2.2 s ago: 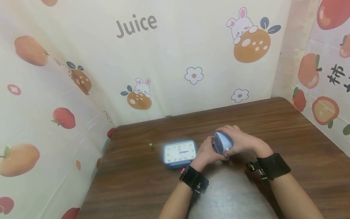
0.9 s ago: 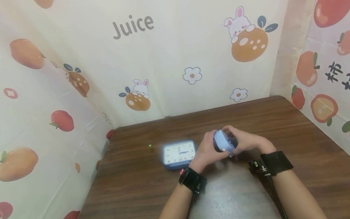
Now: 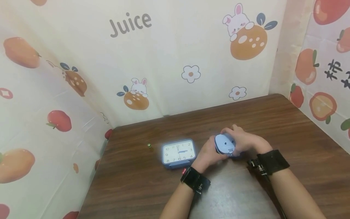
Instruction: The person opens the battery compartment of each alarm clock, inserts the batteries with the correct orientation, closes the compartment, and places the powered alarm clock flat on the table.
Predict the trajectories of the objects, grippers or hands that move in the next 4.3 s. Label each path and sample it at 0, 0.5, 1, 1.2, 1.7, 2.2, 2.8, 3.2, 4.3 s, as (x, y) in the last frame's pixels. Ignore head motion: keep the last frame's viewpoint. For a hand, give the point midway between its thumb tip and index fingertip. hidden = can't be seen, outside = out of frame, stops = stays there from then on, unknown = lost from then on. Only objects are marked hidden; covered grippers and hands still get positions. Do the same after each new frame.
light-blue battery cover: (230, 150) (230, 150) (229, 148) (228, 148) (227, 146) (229, 144) (230, 140) (239, 134) (246, 136)
right hand: (228, 145) (226, 145) (225, 144) (225, 145) (227, 144) (230, 145) (232, 140) (243, 135) (252, 138)

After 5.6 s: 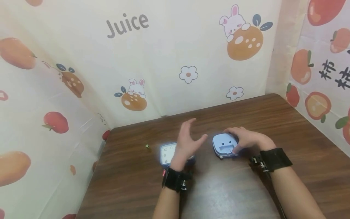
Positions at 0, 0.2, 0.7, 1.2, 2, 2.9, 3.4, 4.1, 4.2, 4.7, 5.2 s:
green and gold battery: (148, 147) (148, 147) (148, 147) (148, 147) (147, 146) (147, 145) (145, 137) (170, 129) (177, 129) (201, 131) (220, 139)
left hand: (201, 127) (186, 123) (147, 126) (145, 140) (148, 147) (148, 146) (146, 137) (171, 130) (178, 130) (203, 133) (223, 139)

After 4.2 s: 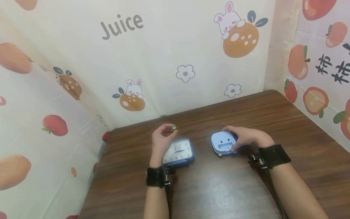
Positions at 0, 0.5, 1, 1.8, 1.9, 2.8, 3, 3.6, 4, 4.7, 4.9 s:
green and gold battery: (174, 129) (198, 130) (217, 137) (221, 141) (222, 143) (227, 145) (227, 145) (225, 146) stops
left hand: (175, 129) (200, 131) (220, 137) (225, 142) (226, 143) (226, 146) (225, 145) (219, 145) stops

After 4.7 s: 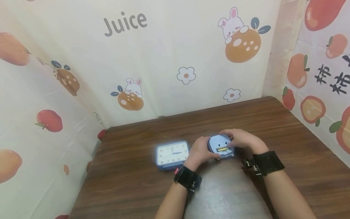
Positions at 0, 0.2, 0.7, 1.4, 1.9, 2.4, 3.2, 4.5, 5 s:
light-blue battery cover: hidden hidden hidden (240, 137) (240, 138) (239, 139) (225, 146) (222, 150) (222, 151)
right hand: (224, 141) (224, 141) (226, 136) (243, 139) (243, 141) (244, 141) (228, 149) (221, 147) (220, 145)

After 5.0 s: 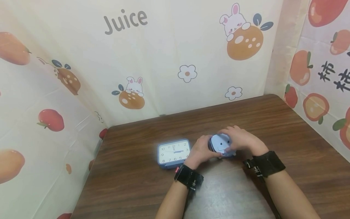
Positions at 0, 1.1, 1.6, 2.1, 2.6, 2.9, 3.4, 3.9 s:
right hand: (221, 144) (225, 144) (229, 144) (229, 143) (226, 143) (224, 143) (222, 143) (226, 141)

